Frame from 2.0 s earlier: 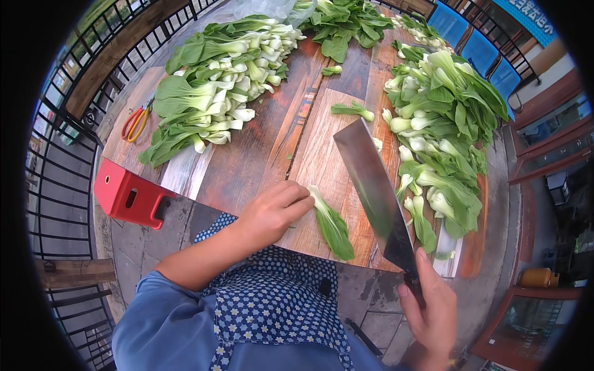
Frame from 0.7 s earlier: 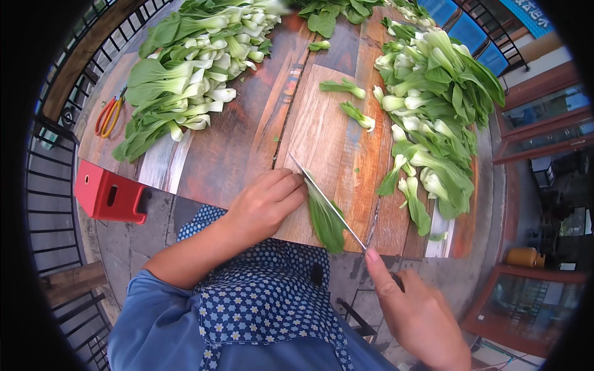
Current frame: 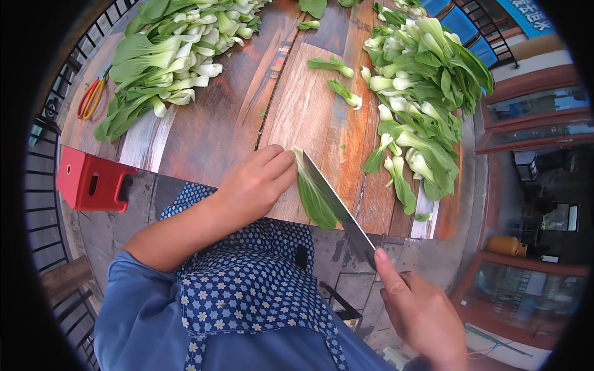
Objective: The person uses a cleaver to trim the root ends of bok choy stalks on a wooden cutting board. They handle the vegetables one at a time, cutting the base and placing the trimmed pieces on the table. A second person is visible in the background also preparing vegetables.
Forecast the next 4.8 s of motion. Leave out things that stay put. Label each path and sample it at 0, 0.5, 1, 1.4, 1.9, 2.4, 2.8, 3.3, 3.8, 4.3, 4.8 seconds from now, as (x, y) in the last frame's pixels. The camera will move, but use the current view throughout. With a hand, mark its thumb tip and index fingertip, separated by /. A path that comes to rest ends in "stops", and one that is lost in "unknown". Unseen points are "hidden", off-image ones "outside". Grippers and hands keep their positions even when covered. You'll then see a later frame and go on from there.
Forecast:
steel cleaver: (338, 204) (344, 211) (344, 211) (358, 241) (396, 245) (385, 139) (395, 142) (393, 143) (476, 191) (462, 210) (464, 215)
slender bok choy: (314, 192) (318, 194) (317, 192) (316, 190) (314, 188) (316, 181) (258, 82) (136, 74) stops
broad-leafed bok choy: (430, 154) (430, 154) (430, 154) (430, 154) (430, 154) (430, 154) (430, 154) (430, 154) (430, 154) (430, 154) (445, 167)
left hand: (284, 185)/(292, 167) (286, 180)/(301, 164) (298, 174)/(303, 164) (300, 175)/(304, 165) (291, 177)/(300, 163) (286, 177)/(293, 166) (238, 123)/(236, 98) (276, 150)/(288, 149) (357, 161)/(372, 154) (395, 169)/(409, 165) (411, 167)/(422, 164)
right hand: (389, 300)/(378, 255) (389, 307)/(383, 262) (390, 305)/(383, 262) (400, 327)/(395, 288) (414, 320)/(430, 287) (379, 211)/(401, 181) (383, 210)/(407, 186) (378, 212)/(403, 187) (428, 242)/(443, 230) (419, 251)/(432, 243) (421, 254)/(433, 246)

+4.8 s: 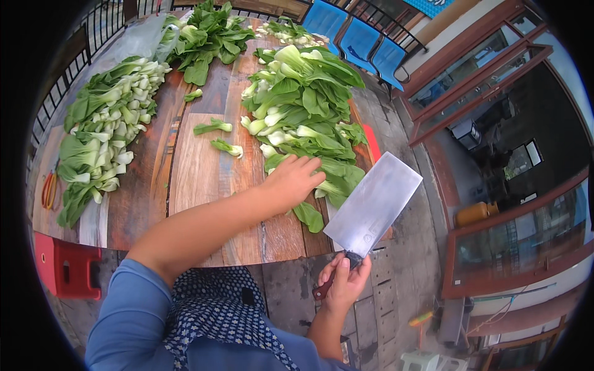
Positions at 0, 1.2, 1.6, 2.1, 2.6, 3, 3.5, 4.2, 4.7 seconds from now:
steel cleaver: (373, 205) (381, 202) (368, 188) (227, 211) (200, 219) (195, 218) (194, 216) (199, 227) (212, 234)
broad-leafed bok choy: (334, 172) (280, 103) (203, 235) (200, 233) (197, 236) (200, 232) (199, 232) (205, 234) (206, 234)
left hand: (306, 186)/(314, 178) (210, 93)/(236, 112) (183, 197)/(180, 211) (172, 230)/(177, 214) stops
right hand: (343, 258)/(356, 246) (352, 258)/(366, 245) (352, 255)/(366, 238) (296, 283)/(280, 243) (274, 285)/(237, 247) (270, 282)/(230, 245) (277, 276)/(230, 241) (286, 292)/(239, 257) (301, 302)/(258, 269)

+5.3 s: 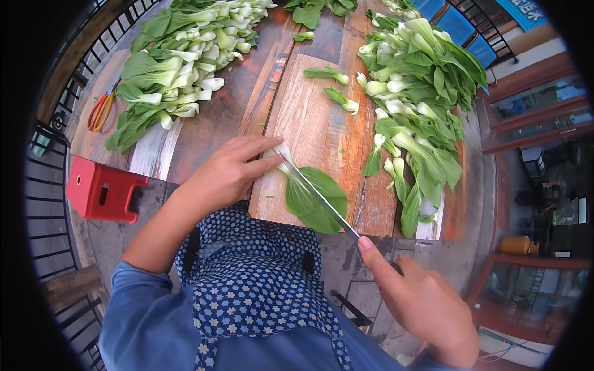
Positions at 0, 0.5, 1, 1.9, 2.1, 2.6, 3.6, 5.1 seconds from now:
steel cleaver: (319, 195) (332, 206) (338, 210) (355, 233) (359, 239) (368, 251) (392, 191) (375, 127)
broad-leafed bok choy: (309, 192) (308, 192) (307, 191) (309, 191) (310, 191) (311, 190) (311, 191) (212, 94)
left hand: (261, 171)/(280, 157) (262, 175)/(281, 158) (260, 173)/(283, 157) (260, 172)/(281, 158) (261, 173)/(281, 157) (261, 172)/(280, 157) (265, 168)/(274, 159) (221, 142)/(235, 127)
right hand: (391, 287)/(365, 244) (398, 296)/(376, 252) (400, 301)/(380, 258) (407, 314)/(393, 275) (409, 318)/(398, 280) (412, 329)/(404, 292) (399, 279)/(428, 239) (369, 199)/(379, 180)

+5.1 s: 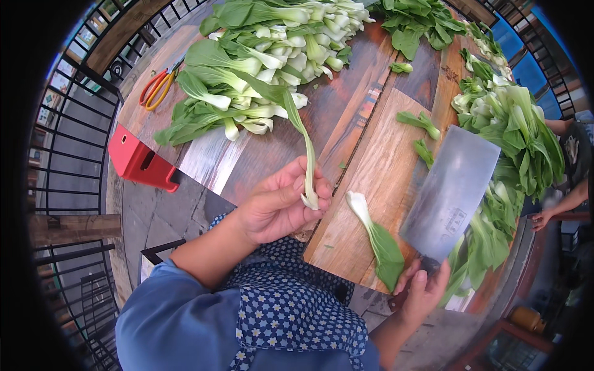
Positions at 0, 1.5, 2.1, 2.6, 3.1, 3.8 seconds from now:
broad-leafed bok choy: (295, 125) (263, 129) (218, 63) stops
bok choy half with white stem: (377, 240) (377, 240) (377, 240) (377, 240) (377, 240) (376, 210)
left hand: (294, 183)/(314, 169) (265, 135)/(259, 96) (233, 92)/(240, 74) (233, 88)/(239, 74) (338, 208)/(361, 181) (319, 187)/(335, 180)

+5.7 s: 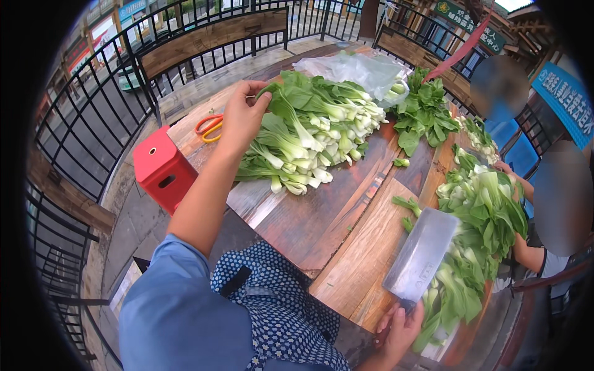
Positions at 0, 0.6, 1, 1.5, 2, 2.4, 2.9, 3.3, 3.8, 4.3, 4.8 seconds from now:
steel cleaver: (421, 255) (431, 257) (476, 300) (466, 329) (466, 337) (481, 347) (455, 278) (392, 280) (373, 287) (369, 281) (366, 279)
bok choy half with white stem: (288, 113) (294, 121) (298, 127) stops
large leafy bok choy: hidden (465, 294) (465, 294) (465, 294) (467, 299) (478, 300) (375, 300) (365, 295) (363, 296) (367, 297) (370, 295)
left hand: (270, 95)/(266, 87) (313, 165)/(324, 143) (372, 240)/(392, 233) (411, 278)/(429, 277) (440, 281)/(450, 279) (448, 276)/(457, 272) (344, 275)/(356, 267) (334, 270)/(351, 259) stops
right hand: (401, 308)/(412, 293) (397, 310)/(413, 301) (413, 328)/(426, 330) (407, 347)/(418, 350) (409, 353)/(419, 357) (418, 364)/(429, 366) (411, 340)/(443, 324) (387, 356)/(409, 327) (377, 365)/(389, 330) (370, 359)/(383, 321) (372, 360)/(380, 319)

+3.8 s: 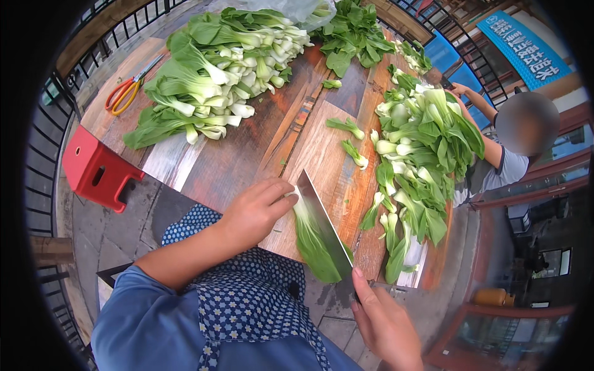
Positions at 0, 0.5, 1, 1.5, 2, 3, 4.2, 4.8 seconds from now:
steel cleaver: (325, 225) (318, 219) (314, 217) (333, 248) (340, 257) (365, 304) (373, 231) (377, 221)
large leafy bok choy: (315, 241) (320, 241) (323, 238) (326, 239) (332, 244) (333, 248) (329, 208) (339, 208)
left hand: (279, 211)/(293, 197) (279, 214)/(294, 198) (281, 213)/(292, 198) (281, 215)/(293, 200) (285, 220)/(305, 206) (285, 215)/(302, 205) (264, 171)/(271, 164) (276, 180)/(280, 171)
right hand: (357, 311)/(357, 272) (347, 305)/(347, 263) (349, 306)/(343, 261) (373, 335)/(364, 296) (375, 340)/(370, 303) (383, 369)/(386, 339) (365, 297)/(385, 272) (367, 286)/(389, 263)

